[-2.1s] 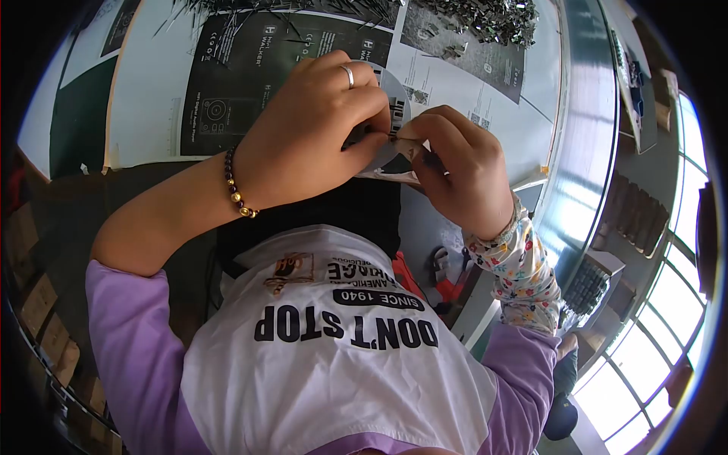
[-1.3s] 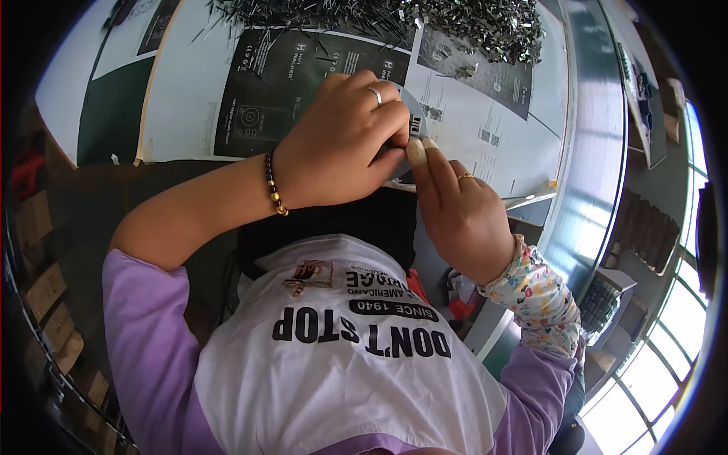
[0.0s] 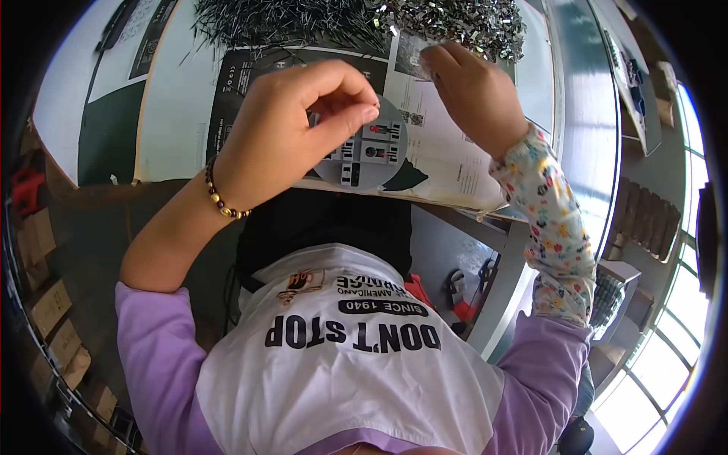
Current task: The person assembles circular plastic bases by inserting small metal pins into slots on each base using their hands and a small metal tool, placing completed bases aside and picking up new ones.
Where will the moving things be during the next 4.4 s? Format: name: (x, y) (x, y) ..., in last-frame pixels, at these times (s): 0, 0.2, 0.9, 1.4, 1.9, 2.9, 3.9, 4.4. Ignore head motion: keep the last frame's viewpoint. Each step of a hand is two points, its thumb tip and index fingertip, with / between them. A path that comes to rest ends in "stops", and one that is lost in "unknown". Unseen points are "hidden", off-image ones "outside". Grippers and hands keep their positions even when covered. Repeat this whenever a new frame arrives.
round gray plastic base: (358, 142) (358, 142) (358, 142) (358, 142) (374, 145) (372, 144) (353, 143) (363, 141)
small thin metal tool with dark handle: (468, 98) (463, 112) (445, 161) (470, 146) (437, 144) hidden hidden hidden
left hand: (369, 114)/(365, 106) (361, 143)/(362, 133) (357, 141)/(358, 137) (353, 145)/(359, 140) (378, 146)/(377, 140) (370, 156)/(377, 146) (358, 178)/(376, 157) (367, 189)/(384, 157)
right hand: (441, 72)/(431, 64) (450, 149)/(439, 137) (449, 153)/(439, 140) (457, 142)/(453, 129) (413, 151)/(403, 147) (419, 157)/(408, 145) (419, 165)/(404, 149) (418, 183)/(404, 167)

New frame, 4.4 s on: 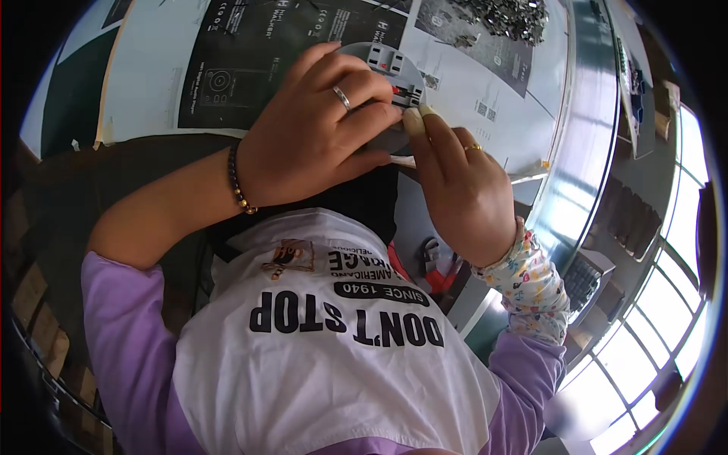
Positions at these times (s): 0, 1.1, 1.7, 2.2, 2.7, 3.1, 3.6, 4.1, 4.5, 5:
round gray plastic base: (381, 96) (377, 96) (376, 98) (519, 136) (560, 221) (547, 262) stops
round gray plastic base: hidden hidden hidden (619, 48) (619, 48) (619, 48) (607, 51) (604, 77) (619, 106) (377, 90)
left hand: (372, 152)/(399, 118) (366, 159)/(401, 129) (368, 162)/(390, 127) (519, 210)/(548, 187) (452, 129)/(473, 113) (505, 171)/(519, 162) (367, 95)/(377, 86) (387, 99)/(394, 92) (557, 120)/(536, 67) (386, 88)/(381, 36)
right hand: (431, 152)/(419, 131) (564, 116)/(513, 153) (538, 183)/(479, 183) (550, 150)/(539, 112) (571, 235)/(570, 230) (598, 158)/(598, 148) (606, 67)/(616, 61) (598, 88)/(601, 79) (575, 152)/(591, 125) (490, 57)/(477, 29)

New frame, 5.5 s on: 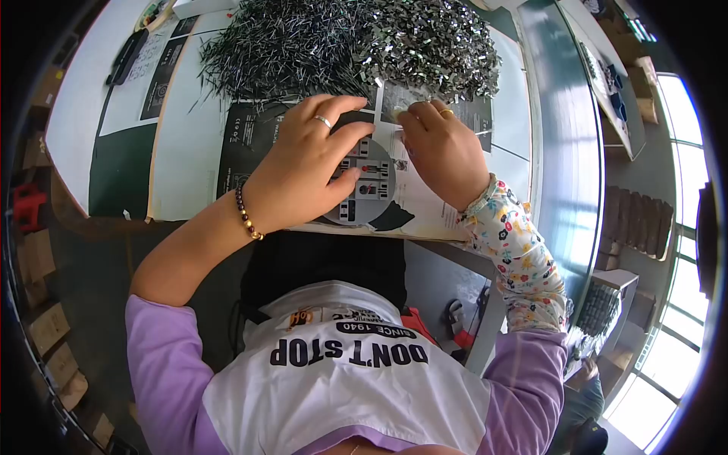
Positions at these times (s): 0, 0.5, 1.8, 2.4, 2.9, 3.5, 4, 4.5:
small thin metal tool with dark handle: hidden (433, 169) (422, 213) (414, 214) hidden hidden hidden (479, 157)
left hand: (352, 161)/(363, 131) (400, 133)/(399, 133) (363, 199)/(355, 196) (362, 200)/(357, 193) (362, 199)/(359, 191) (363, 205)/(358, 187) (340, 100)/(353, 72) (304, 88)/(311, 72)
right hand: (411, 132)/(399, 117) (423, 131)/(416, 112) (409, 204)/(401, 188) (405, 201)/(395, 190) (401, 211)/(382, 193) (411, 224)/(383, 194) (418, 175)/(411, 160) (418, 177)/(405, 164)

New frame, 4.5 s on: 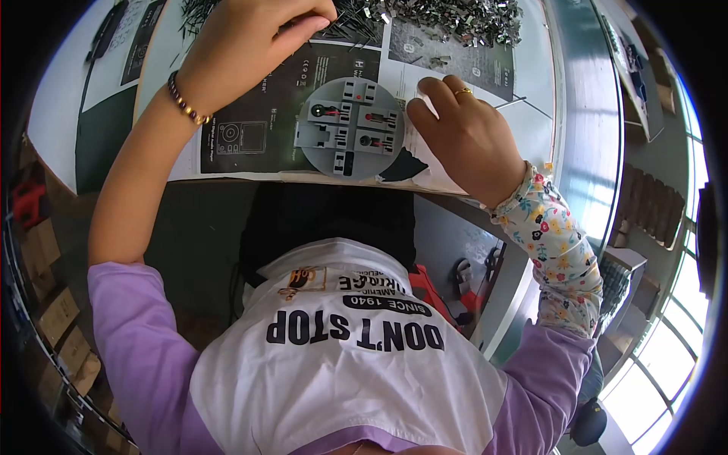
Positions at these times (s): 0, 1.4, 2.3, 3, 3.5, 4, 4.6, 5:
round gray plastic base: (350, 129) (350, 129) (350, 129) (368, 136) (369, 136) (372, 133) (368, 127) (359, 129)
small thin metal tool with dark handle: (506, 105) (443, 123) (436, 126) hidden hidden hidden hidden (457, 151)
left hand: (297, 21)/(305, 5) (354, 128)/(359, 121) (355, 129)/(356, 121) (372, 137)/(367, 129) (369, 136)/(367, 128) (363, 148)/(368, 137) (360, 153)/(369, 138) (352, 179)/(385, 144)
right hand: (434, 122)/(419, 107) (416, 126)/(405, 119) (407, 125)/(399, 122) (410, 132)/(395, 125) (401, 130)/(394, 127) (412, 156)/(398, 139) (410, 180)/(389, 133) (558, 136)/(494, 130)

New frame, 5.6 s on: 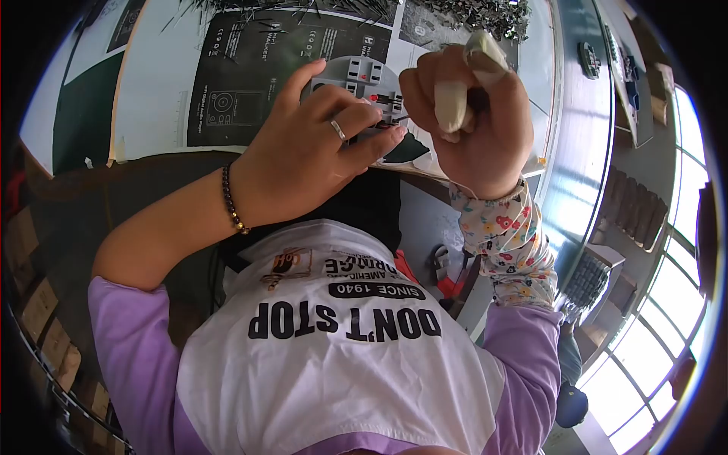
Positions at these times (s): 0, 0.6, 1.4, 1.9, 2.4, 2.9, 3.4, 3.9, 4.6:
round gray plastic base: (359, 102) (359, 106) (360, 109) (585, 192) (588, 200) (593, 215) (606, 257) stops
round gray plastic base: (588, 59) (588, 59) (588, 59) (588, 59) (611, 104) (540, 123) (370, 106) (379, 123) (379, 123)
small thin metal tool with dark handle: (407, 117) hidden hidden hidden hidden hidden hidden (522, 98) (486, 120)
left hand: (360, 154)/(394, 140) (351, 167)/(374, 139) (347, 166)/(365, 138) (449, 108)/(486, 84) (391, 124)/(409, 120) (516, 92)/(515, 59) (324, 117)/(323, 70) (457, 76)/(452, 69) (406, 85)/(413, 73)
right hand: (475, 52)/(443, 96) (477, 150)/(432, 182) (491, 155)/(431, 130) (586, 209)/(592, 196) (598, 100)/(600, 102) (553, 89)/(546, 68) (473, 57)/(458, 35) (482, 57)/(480, 41) (454, 94)/(455, 75)

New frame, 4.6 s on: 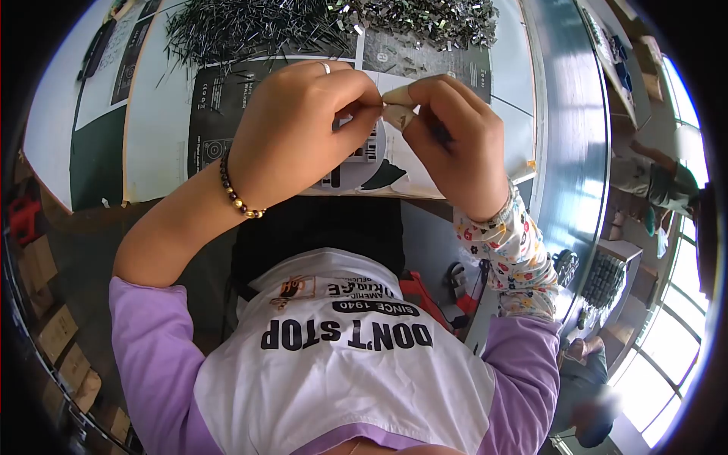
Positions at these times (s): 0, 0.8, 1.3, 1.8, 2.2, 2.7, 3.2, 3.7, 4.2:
round gray plastic base: (350, 154) (353, 142) (353, 143) (353, 142) (342, 138) (338, 145) stops
small thin metal tool with dark handle: (441, 134) (416, 182) hidden hidden hidden hidden (455, 88) (437, 157) (427, 140)
left hand: (361, 116)/(364, 103) (355, 158)/(345, 156) (350, 159)/(342, 153) (342, 159)/(349, 143) (339, 178)/(350, 156) (203, 111)/(198, 103) (241, 111)/(245, 102) (329, 157)/(329, 148) (330, 147)/(335, 145)
right hand: (407, 115)/(402, 97) (400, 167)/(394, 148) (401, 160)/(389, 143) (394, 170)/(372, 149) (397, 191)/(374, 154) (426, 148)/(406, 122) (439, 85)/(431, 70) (430, 148)/(425, 139) (402, 144)/(394, 135)

